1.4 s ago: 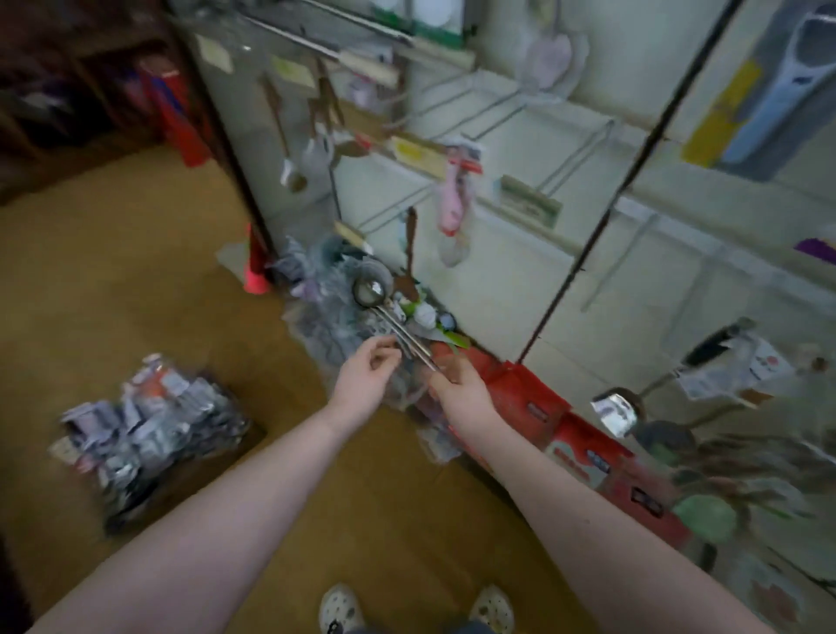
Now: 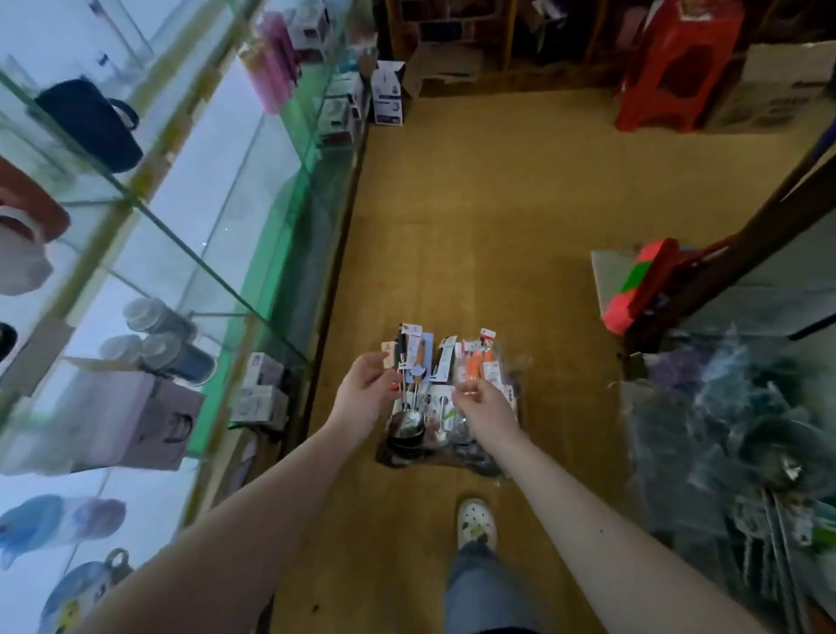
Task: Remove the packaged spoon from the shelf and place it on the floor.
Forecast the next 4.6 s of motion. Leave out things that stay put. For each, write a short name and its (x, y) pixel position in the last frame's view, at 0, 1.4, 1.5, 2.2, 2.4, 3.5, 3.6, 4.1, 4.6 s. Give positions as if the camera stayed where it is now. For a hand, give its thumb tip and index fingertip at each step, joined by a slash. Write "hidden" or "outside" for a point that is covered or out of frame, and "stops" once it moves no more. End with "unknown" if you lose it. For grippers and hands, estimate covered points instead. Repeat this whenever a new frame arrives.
black-handled steel spatula with card label: (438, 379) (438, 379) (438, 379) (431, 391) (430, 390) (554, 304) (582, 296) (770, 381) hidden
black-handled steel spatula with card label: (406, 379) (406, 379) (406, 379) (397, 379) (397, 377) (483, 286) (502, 269) (666, 245) outside
left hand: (399, 369)/(390, 355) (405, 381)/(402, 383) (404, 380)/(402, 381) (394, 377)/(396, 380) (393, 374)/(396, 378) (485, 289)/(488, 295) (507, 270)/(507, 278) (676, 256)/(677, 287) unknown
right hand: (454, 385)/(452, 389) (420, 389)/(419, 390) (419, 390)/(418, 391) (431, 399)/(432, 399) (427, 397)/(431, 397) (541, 320)/(546, 324) (569, 312)/(577, 314) (726, 412)/(743, 447) unknown

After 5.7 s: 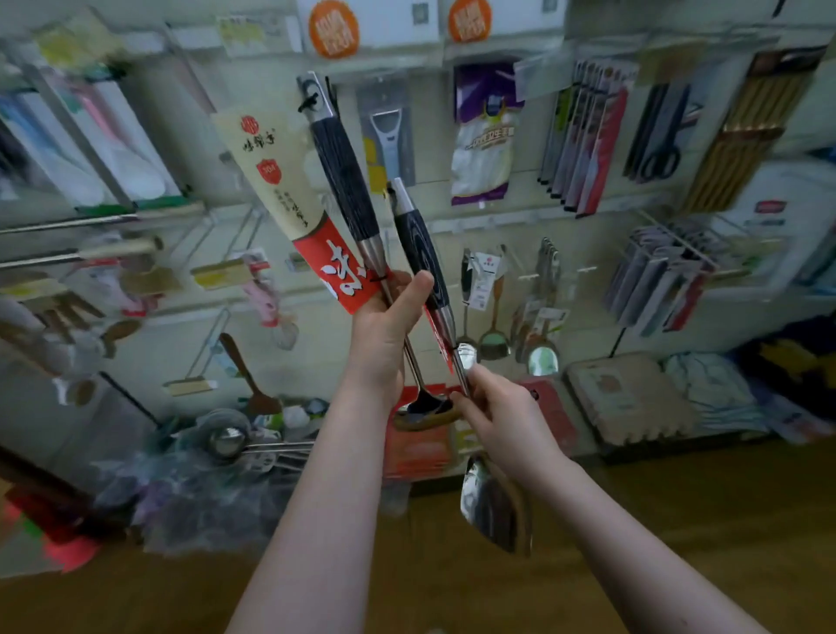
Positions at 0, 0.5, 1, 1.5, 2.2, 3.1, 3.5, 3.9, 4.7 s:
black-handled steel spatula with card label: (456, 359) (466, 313) (498, 274) (516, 253) (473, 284) (490, 333) (496, 334) (497, 330) (483, 300)
black-handled steel spatula with card label: (380, 277) (393, 210) (444, 190) (455, 195) (424, 236) (446, 278) (453, 282) (458, 285) (464, 296)
left hand: (447, 275)/(423, 279) (443, 213)/(446, 214) (493, 207)/(486, 199) (497, 209)/(487, 202) (458, 239)/(455, 241) (468, 297)/(465, 294) (478, 295)/(472, 292) (484, 295)/(478, 286) (475, 300)/(472, 294)
right hand: (453, 392)/(464, 401) (465, 348)/(461, 348) (493, 291)/(498, 289) (499, 214)/(489, 202) (473, 254)/(468, 242) (479, 316)/(477, 305) (485, 317)/(480, 308) (486, 312)/(483, 307) (479, 292)/(471, 287)

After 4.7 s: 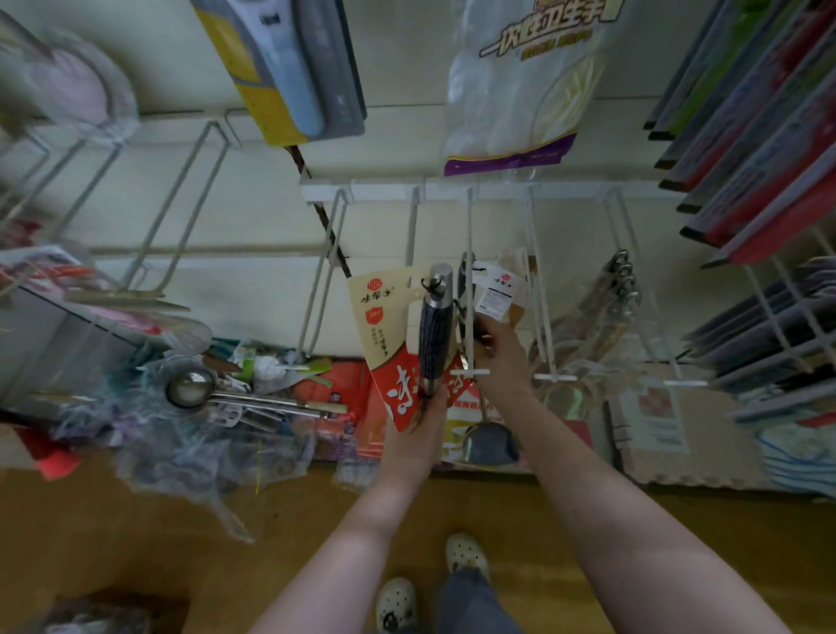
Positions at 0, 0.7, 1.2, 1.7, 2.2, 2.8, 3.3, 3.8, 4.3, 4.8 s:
black-handled steel spatula with card label: (470, 366) (451, 322) stops
black-handled steel spatula with card label: (428, 373) (429, 368) (374, 459) (241, 577) (223, 606) (277, 616) outside (248, 619) (344, 565) (414, 516)
left hand: (445, 387)/(445, 368) (446, 380)/(453, 382) (400, 452)/(412, 459) (297, 555)/(341, 551) outside/(275, 482) (158, 595)/(231, 459) (262, 544)/(302, 485) (335, 528)/(335, 486) (422, 462)/(389, 449) (469, 446)/(458, 409)
right hand: (470, 339)/(462, 324) (488, 339)/(488, 322) (458, 424)/(453, 409) (269, 501)/(281, 467) (238, 498)/(255, 472) (319, 499)/(290, 465) (174, 626)/(253, 478) (363, 505)/(359, 495) (429, 437)/(437, 435) (473, 416)/(496, 408)

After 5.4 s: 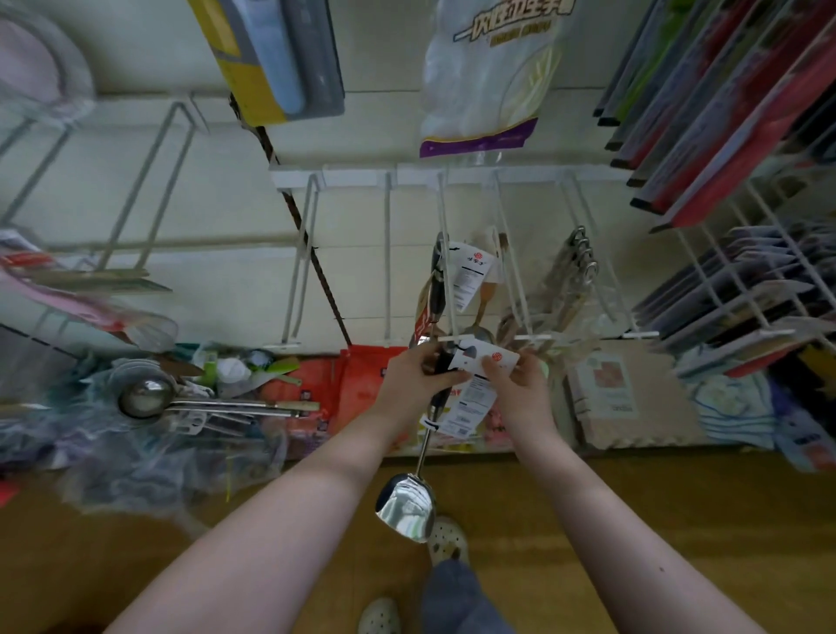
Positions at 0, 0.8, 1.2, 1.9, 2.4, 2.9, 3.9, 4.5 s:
black-handled steel spatula with card label: (434, 416) (434, 402) (438, 376) (441, 338) (442, 313) hidden hidden hidden
left hand: (468, 372)/(459, 350) (462, 355)/(456, 332) (454, 333)/(451, 326) unknown
right hand: (486, 352)/(493, 348) (479, 341)/(472, 341) (475, 337)/(472, 329) unknown

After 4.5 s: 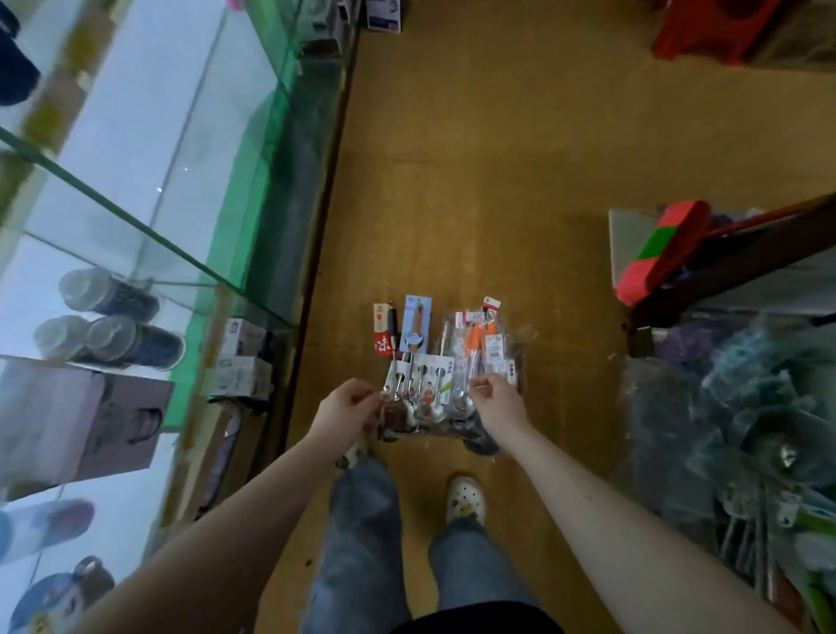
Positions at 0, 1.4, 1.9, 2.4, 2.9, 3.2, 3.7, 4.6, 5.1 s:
black-handled steel utensil with card label: (395, 353) (391, 355) (382, 347) (418, 295) (554, 246) (653, 216) outside hidden hidden
wooden-handled spatula with blue card: (411, 353) (412, 356) (403, 343) (443, 289) (601, 237) (788, 213) outside hidden hidden
left hand: (381, 393)/(380, 391) (393, 365)/(389, 357) (387, 356)/(384, 351) (419, 313)/(421, 308) (546, 245)/(557, 251) (683, 241)/(676, 243) unknown
right hand: (471, 384)/(466, 383) (405, 367)/(408, 373) (391, 357)/(394, 362) (428, 311)/(431, 319) (577, 280)/(592, 300) (721, 294)/(728, 328) outside unknown

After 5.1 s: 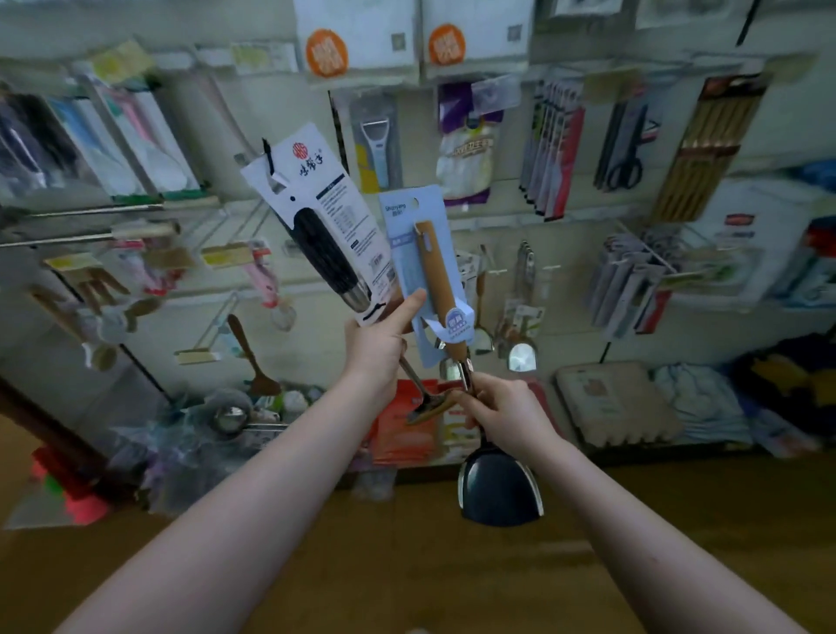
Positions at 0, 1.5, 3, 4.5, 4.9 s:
black-handled steel utensil with card label: (368, 311) (402, 220) (463, 276) (469, 280) (470, 280)
wooden-handled spatula with blue card: (460, 356) (460, 245) (494, 304) (497, 301) (491, 287)
left hand: (425, 287)/(400, 287) (430, 209)/(437, 216) (481, 285)/(481, 275) (486, 273)/(486, 270) (484, 274)/(485, 269)
right hand: (453, 392)/(456, 399) (454, 214)/(456, 201) (490, 295)/(489, 284) (495, 293)/(491, 278) (489, 281)/(485, 276)

